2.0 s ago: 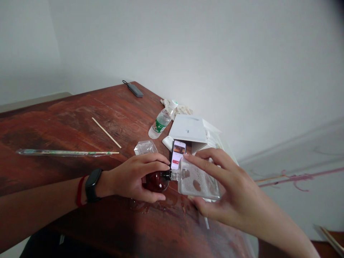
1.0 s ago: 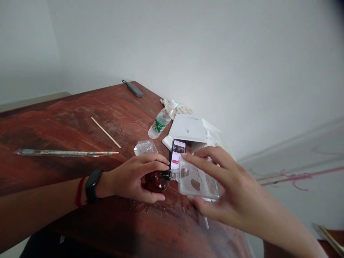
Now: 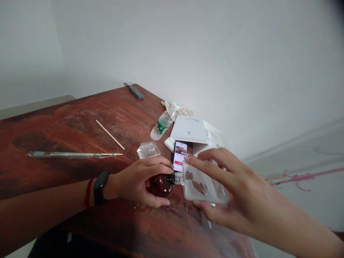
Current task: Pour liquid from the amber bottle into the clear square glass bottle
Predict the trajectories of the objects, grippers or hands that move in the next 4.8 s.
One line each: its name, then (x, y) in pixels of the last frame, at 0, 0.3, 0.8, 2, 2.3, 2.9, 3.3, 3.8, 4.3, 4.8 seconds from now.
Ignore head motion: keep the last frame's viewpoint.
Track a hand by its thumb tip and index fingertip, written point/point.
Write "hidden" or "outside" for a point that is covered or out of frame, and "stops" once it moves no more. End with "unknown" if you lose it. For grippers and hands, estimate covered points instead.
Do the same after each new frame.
amber round bottle: (161, 184) (161, 186) (162, 187) (162, 185) (160, 186) (163, 180) (163, 177) (163, 180) (166, 178) (166, 178)
clear square bottle: (205, 183) (206, 185) (208, 186) (205, 184) (196, 187) (185, 184) (180, 186) stops
left hand: (167, 208)/(176, 176) (169, 211)/(177, 177) (169, 211)/(176, 178) (168, 209)/(178, 176) (168, 208)/(178, 178) (169, 202)/(174, 172) (166, 193)/(171, 169) (165, 191)/(173, 170) (168, 191)/(173, 167) (168, 192)/(173, 167)
right hand: (203, 194)/(182, 162) (204, 195)/(181, 160) (204, 198)/(180, 163) (200, 196)/(189, 162) (192, 200)/(192, 166) (188, 195)/(190, 168) (183, 195)/(181, 169) (180, 198)/(180, 171) (183, 198)/(182, 171) (183, 197)/(182, 172)

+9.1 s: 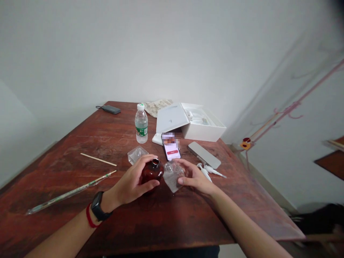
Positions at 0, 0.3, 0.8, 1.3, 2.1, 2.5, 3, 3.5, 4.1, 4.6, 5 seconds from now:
clear square bottle: (174, 176) (174, 176) (173, 177) (174, 177) (174, 177) (174, 177) (174, 177) (175, 176) (178, 174) (178, 173) (180, 171)
left hand: (159, 182)/(158, 160) (159, 182)/(158, 159) (159, 183)/(158, 161) (158, 182)/(153, 155) (158, 184)/(156, 158) (159, 184)/(157, 159) (158, 184)/(156, 158) (158, 188)/(154, 156) (158, 185)/(155, 157) (159, 189)/(155, 156) (160, 188)/(154, 156)
right hand: (177, 184)/(171, 162) (177, 184)/(172, 163) (177, 185)/(172, 164) (177, 184)/(172, 163) (177, 184)/(172, 163) (177, 185)/(172, 163) (177, 185)/(173, 163) (178, 184)/(173, 163) (181, 183)/(176, 160) (183, 181)/(177, 158) (186, 177)/(181, 156)

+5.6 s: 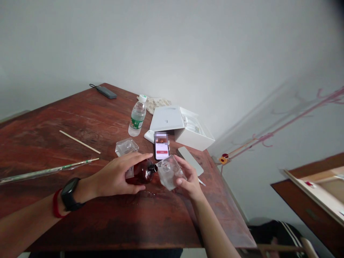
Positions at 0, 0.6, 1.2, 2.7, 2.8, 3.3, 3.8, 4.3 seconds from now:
clear square bottle: (171, 173) (173, 171) (174, 165) (174, 158) stops
left hand: (144, 186)/(153, 156) (145, 185)/(153, 155) (145, 184)/(152, 154) (144, 186)/(150, 150) (144, 186)/(150, 150) (144, 186)/(150, 149) (145, 190)/(151, 151) (146, 194)/(151, 152)
right hand: (176, 181)/(173, 158) (172, 181)/(169, 156) (170, 176)/(165, 150) (169, 174)/(157, 146) (169, 175)/(157, 145) (168, 175)/(155, 145) (169, 175)/(154, 146) (169, 177)/(152, 147)

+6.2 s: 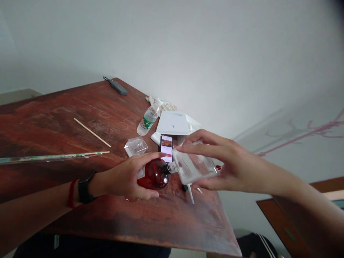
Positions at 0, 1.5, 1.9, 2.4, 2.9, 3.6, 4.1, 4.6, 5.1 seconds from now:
amber round bottle: (154, 175) (150, 166) (150, 165) (150, 167) stops
clear square bottle: (194, 165) (176, 169) (176, 168) (173, 167) (172, 167) stops
left hand: (157, 197)/(168, 155) (155, 180)/(155, 151) (154, 181)/(154, 151) (154, 185)/(153, 154) (154, 184)/(154, 154) (155, 185)/(156, 155) (155, 186)/(156, 156) (156, 184)/(156, 155) (153, 182)/(155, 153)
right hand: (193, 186)/(174, 154) (173, 179)/(178, 163) (171, 177)/(175, 158) (168, 176)/(174, 160) (166, 177)/(172, 160) stops

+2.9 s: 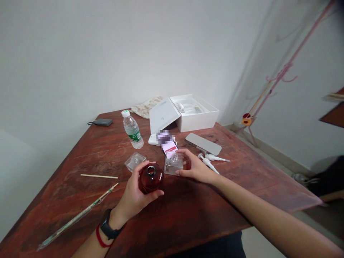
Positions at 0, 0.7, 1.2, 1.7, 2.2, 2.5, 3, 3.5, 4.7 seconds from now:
left hand: (162, 192)/(149, 163) (163, 193)/(150, 164) (164, 193)/(151, 164) (164, 192)/(151, 163) (162, 190)/(150, 162) (161, 191)/(150, 164) (167, 198)/(152, 162) (163, 198)/(155, 163) unknown
right hand: (175, 174)/(174, 155) (175, 176)/(174, 155) (175, 176)/(174, 155) (175, 176)/(174, 155) (175, 174)/(173, 155) (175, 173)/(173, 155) (180, 173)/(180, 152) (186, 163)/(180, 151) (181, 166)/(174, 154)

